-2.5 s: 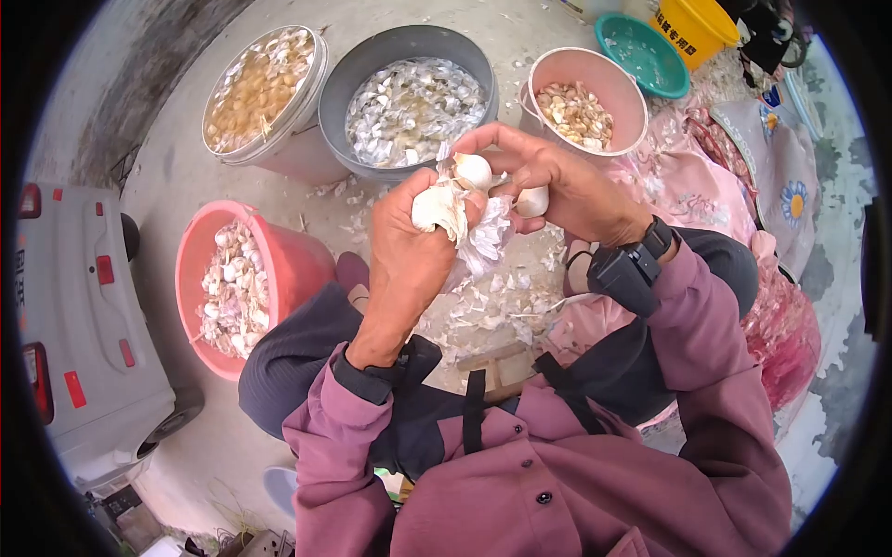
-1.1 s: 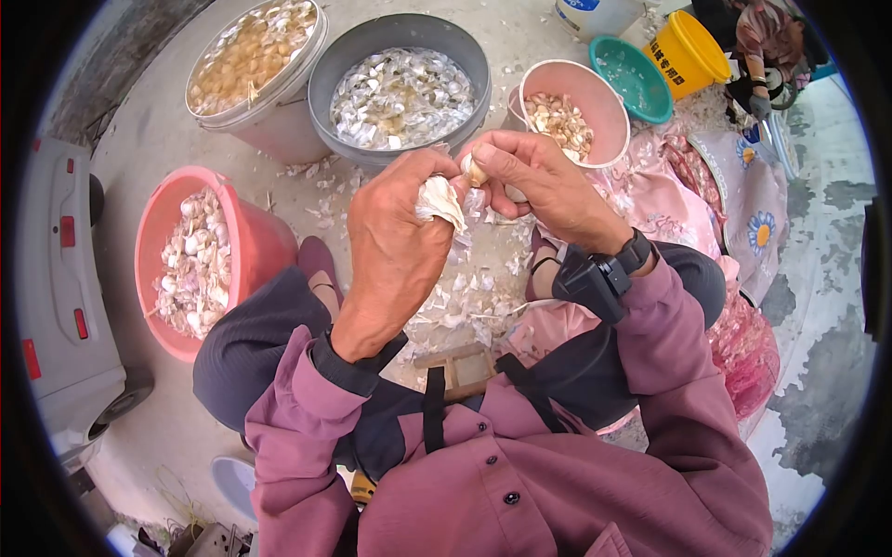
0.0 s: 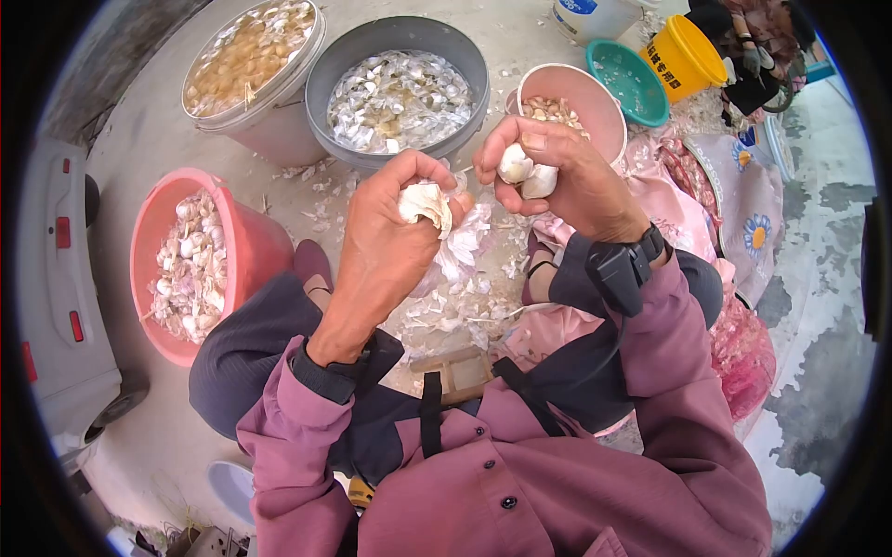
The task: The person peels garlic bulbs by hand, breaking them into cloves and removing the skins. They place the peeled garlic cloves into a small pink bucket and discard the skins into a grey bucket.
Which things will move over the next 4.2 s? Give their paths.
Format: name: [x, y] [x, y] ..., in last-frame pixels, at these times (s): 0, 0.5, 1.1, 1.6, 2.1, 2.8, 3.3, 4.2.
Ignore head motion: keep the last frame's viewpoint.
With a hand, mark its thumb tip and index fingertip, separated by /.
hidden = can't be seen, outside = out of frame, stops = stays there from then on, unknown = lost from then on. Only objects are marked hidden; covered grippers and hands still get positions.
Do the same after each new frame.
partly peeled garlic bulb: [425, 205] [450, 196] [471, 198] [477, 195] [488, 206] [474, 228] [478, 220] [485, 173]
handful of white garlic cloves: [530, 174] [520, 188] [530, 170] [541, 204] [549, 190] [536, 203] [527, 212] [581, 161]
left hand: [470, 205]/[451, 190] [498, 215]/[468, 185] [496, 218]/[466, 159] [489, 213]/[482, 166] [481, 218]/[491, 166] [462, 234]/[475, 185] [464, 235]/[475, 178] [468, 187]/[475, 147]
right hand: [521, 148]/[480, 157] [473, 199]/[485, 180] [495, 160]/[489, 176] [527, 221]/[518, 207] [519, 203]/[511, 183] [510, 226]/[503, 211] [511, 206]/[514, 196] [532, 176]/[534, 163]

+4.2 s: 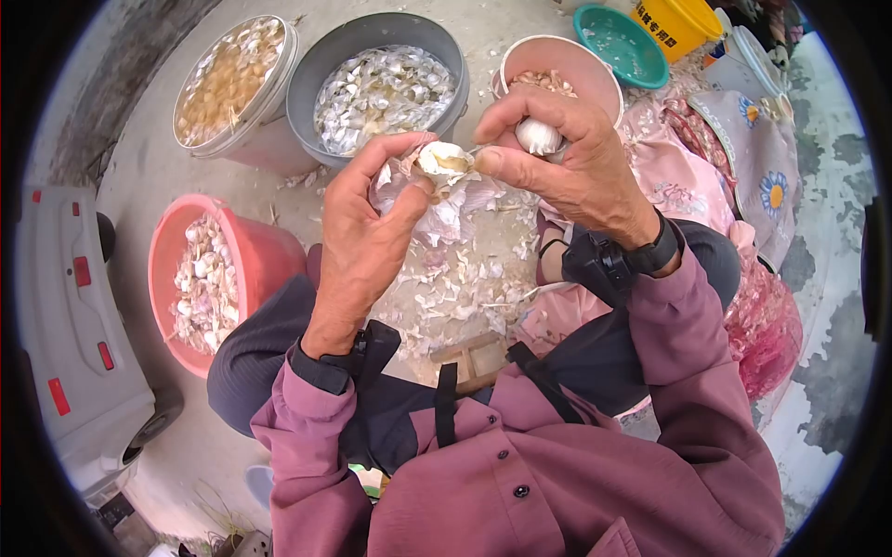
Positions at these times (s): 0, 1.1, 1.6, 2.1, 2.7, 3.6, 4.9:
partly peeled garlic bulb: [440, 166] [466, 182] [453, 158] [454, 157] [451, 159] [456, 154] [451, 208]
handful of white garlic cloves: [538, 136] [515, 144] [512, 137] [514, 134] [493, 151] [515, 134] [516, 185]
left hand: [429, 182]/[431, 139] [438, 192]/[415, 143] [458, 158]/[435, 177] [429, 160]/[446, 180] [445, 167]/[443, 197] [396, 161]/[413, 180] [482, 222]/[450, 184]
right hand: [484, 161]/[488, 146] [496, 108]/[474, 140] [471, 124]/[458, 129] [473, 122]/[456, 128] [442, 163]/[445, 148] [476, 121]/[458, 124] [483, 215]/[491, 184]

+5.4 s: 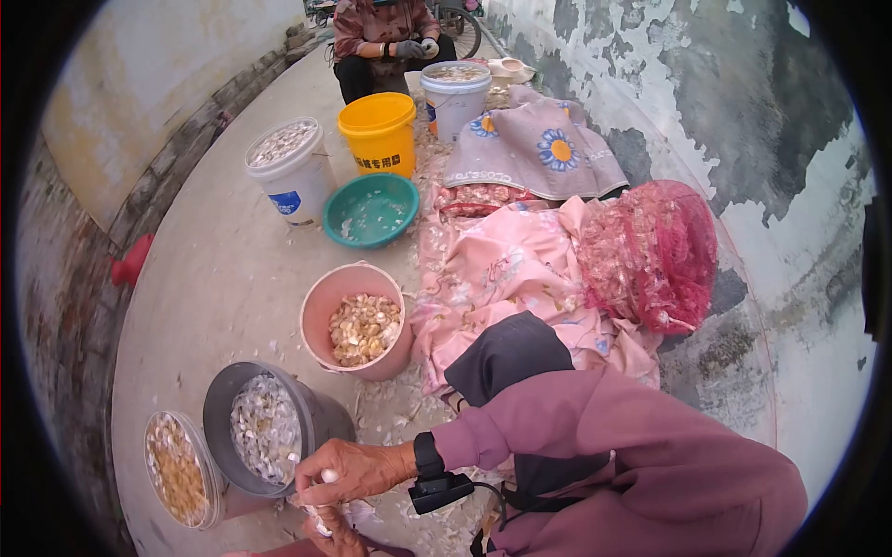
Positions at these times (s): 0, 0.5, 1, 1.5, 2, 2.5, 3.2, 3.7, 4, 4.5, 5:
partly peeled garlic bulb: [315, 512] [317, 481] [317, 480] [321, 480] [306, 473] [329, 495] [305, 496] [300, 488] [301, 482] [301, 478] [311, 480]
left hand: [324, 495]/[311, 495] [319, 497]/[336, 488] [330, 493]/[301, 481] [324, 494]/[306, 492] [322, 495]/[303, 491] [318, 490]/[313, 488] [293, 502]/[297, 504] [287, 497]/[293, 498] [296, 495]/[298, 498] [312, 493]/[293, 485] [317, 494]/[300, 483]
right hand: [306, 499]/[318, 495] [295, 462]/[301, 491] [307, 465]/[321, 480] [309, 461]/[325, 480] [300, 459]/[294, 472] [302, 481]/[309, 480] [309, 507]/[307, 489] [299, 489]/[295, 483] [297, 470]/[293, 480] [302, 483]/[296, 470] [321, 493]/[312, 476]

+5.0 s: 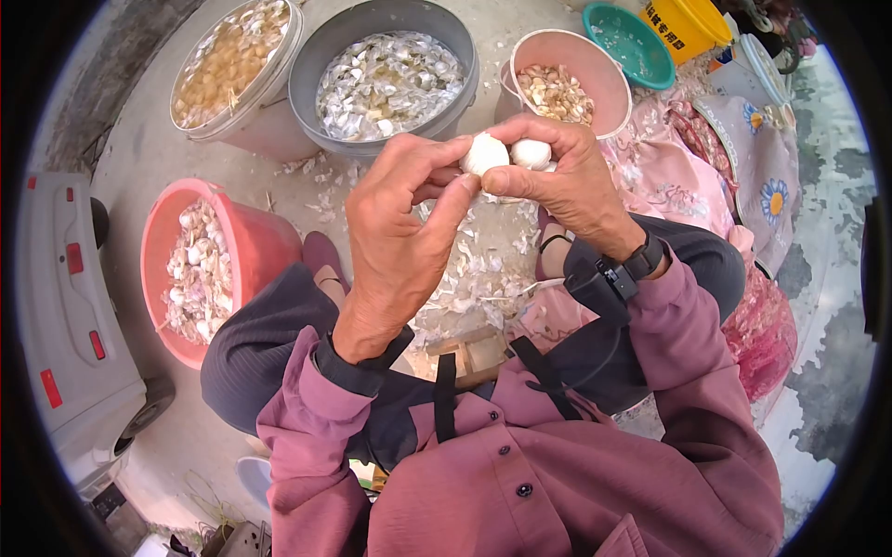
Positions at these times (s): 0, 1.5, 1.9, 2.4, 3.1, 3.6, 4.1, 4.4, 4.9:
partly peeled garlic bulb: [485, 155] [473, 166] [477, 155] [483, 148] [521, 126] [482, 163] [581, 78] hidden hidden
handful of white garlic cloves: [531, 155] [512, 190] [524, 172] [525, 153] [544, 162] [520, 190] [550, 171] [492, 172] [435, 26]
left hand: [469, 178]/[468, 144] [449, 170]/[448, 164] [451, 164]/[449, 163] [450, 172]/[439, 165] [468, 177]/[469, 160] [473, 164]/[466, 150] [435, 151]/[435, 150] [404, 137]/[412, 137] [48, 328]/[50, 307]
right hand: [482, 181]/[479, 152] [484, 186]/[461, 150] [483, 176]/[468, 135] [479, 176]/[470, 133] [542, 107]/[488, 113] [500, 135]/[478, 176] [562, 114]/[518, 131] [509, 118]/[457, 145] outside/[377, 19]

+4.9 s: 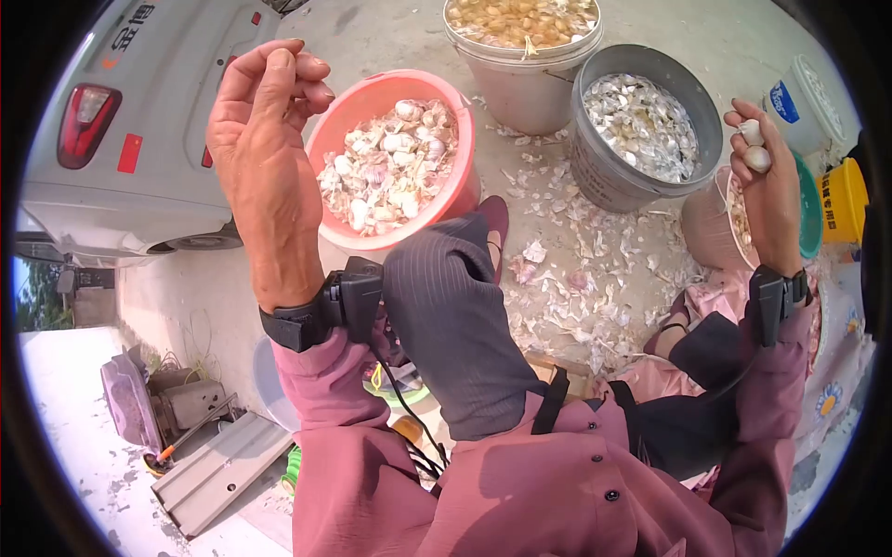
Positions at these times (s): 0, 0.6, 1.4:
whole unpeeled garlic bulb: hidden [417, 203] [696, 304]
left hand: [277, 57]/[295, 45] [422, 189]/[419, 192] [693, 316]/[681, 281]
right hand: [753, 118]/[720, 105] [677, 184]/[664, 183] [715, 316]/[711, 289]

